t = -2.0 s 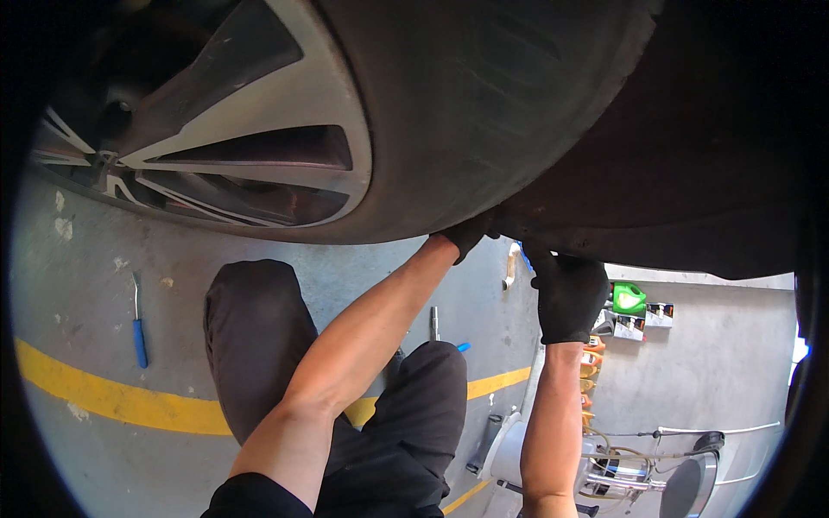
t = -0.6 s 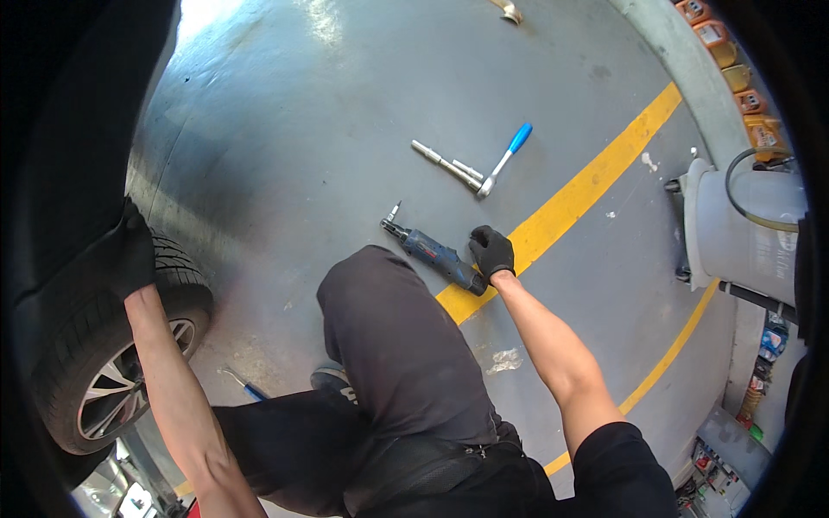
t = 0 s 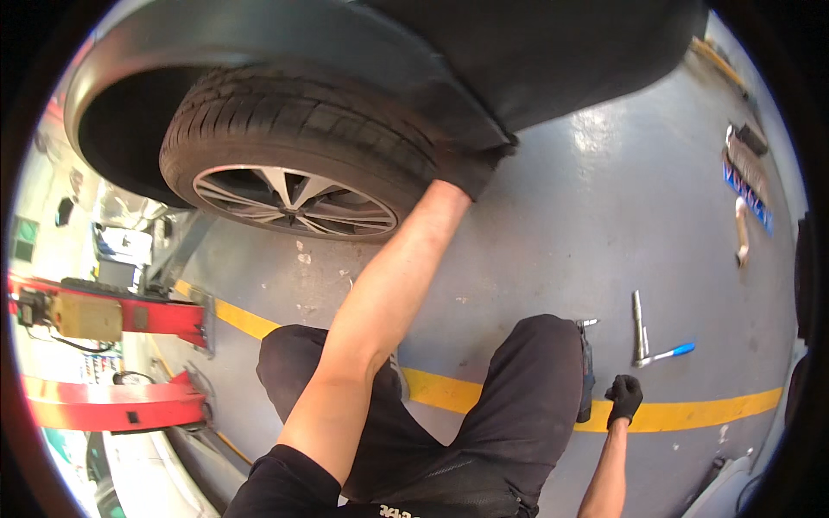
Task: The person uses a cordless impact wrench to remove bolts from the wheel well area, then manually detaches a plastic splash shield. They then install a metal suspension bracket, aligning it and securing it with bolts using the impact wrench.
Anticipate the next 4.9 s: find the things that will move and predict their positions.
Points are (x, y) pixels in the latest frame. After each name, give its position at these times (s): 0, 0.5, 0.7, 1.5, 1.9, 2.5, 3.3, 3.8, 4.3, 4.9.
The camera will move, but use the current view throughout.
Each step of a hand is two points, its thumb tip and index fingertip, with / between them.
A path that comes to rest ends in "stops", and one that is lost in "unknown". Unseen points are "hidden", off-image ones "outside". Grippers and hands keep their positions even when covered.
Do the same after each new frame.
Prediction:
black plastic splash shield: (544, 84) outside outside outside hidden outside outside outside (507, 4) outside
left hand: (446, 113)/(478, 100) (523, 98)/(550, 103) (540, 103)/(548, 92) (570, 102)/(570, 88) (572, 103)/(560, 82) (565, 103)/(556, 86) (563, 95)/(560, 79) (533, 87)/(540, 75) (533, 86)/(543, 75) (502, 78)/(518, 65)
right hand: (619, 376)/(620, 379) (481, 220)/(480, 196) (445, 103)/(440, 98) (463, 125)/(492, 106) (496, 132)/(503, 127) (470, 131)/(472, 130) (500, 112)/(529, 93) (492, 113)/(518, 91) (498, 119)/(524, 92) (459, 135)/(484, 107)

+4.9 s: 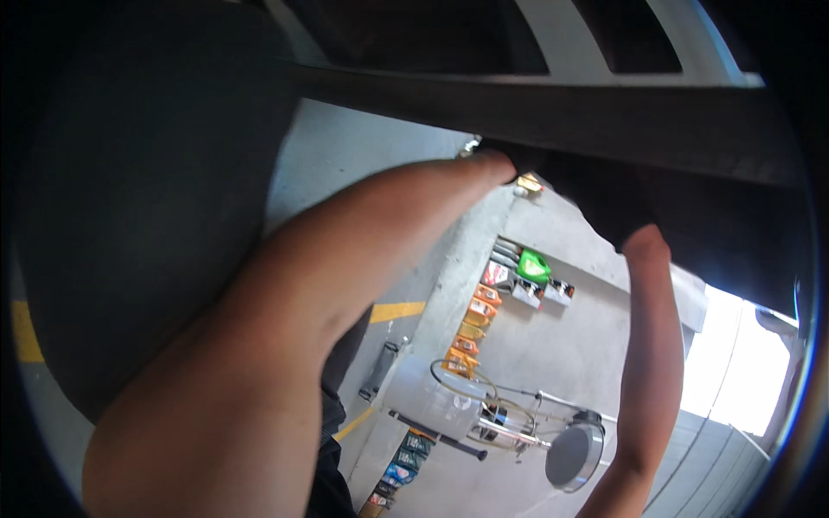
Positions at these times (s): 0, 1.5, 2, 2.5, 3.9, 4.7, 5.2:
black plastic splash shield: (686, 214) (682, 223) (674, 230) (622, 193) (596, 166) (691, 224) (685, 214)
left hand: (562, 128)/(554, 110) (493, 114)/(522, 108) (501, 126)/(530, 121) (528, 130)/(521, 109) (510, 111)/(504, 102) unknown
right hand: (555, 163)/(562, 154) (558, 168)/(571, 153) (552, 171)/(564, 174) (458, 293)/(458, 295) (443, 302)/(447, 299) (620, 223)/(617, 203) (615, 221)/(606, 199)

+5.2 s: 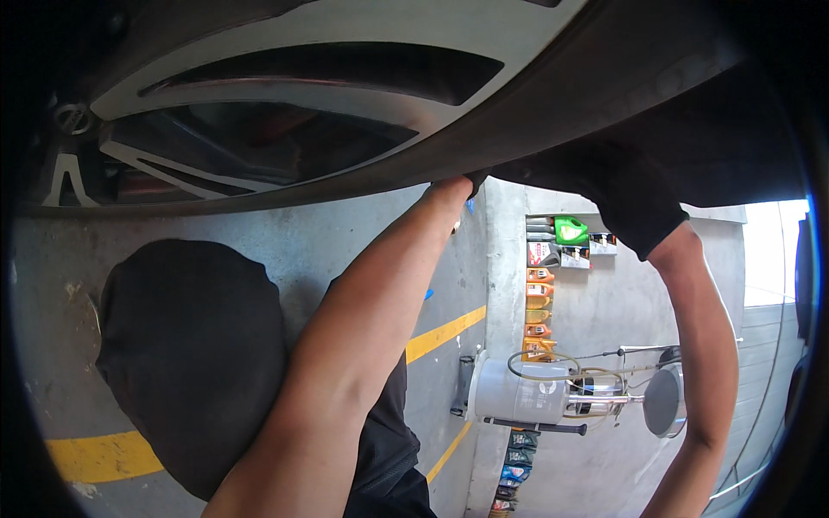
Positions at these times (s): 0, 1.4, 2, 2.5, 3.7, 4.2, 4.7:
black plastic splash shield: (661, 142) (686, 141) (655, 141) (655, 139) (652, 140) (655, 143) (644, 154)
right hand: (596, 185)/(579, 168) (585, 183)/(575, 163) (585, 184)/(574, 166) (584, 182)/(575, 161) (582, 179)/(577, 158) (587, 179)/(582, 160) (557, 232)/(568, 226)

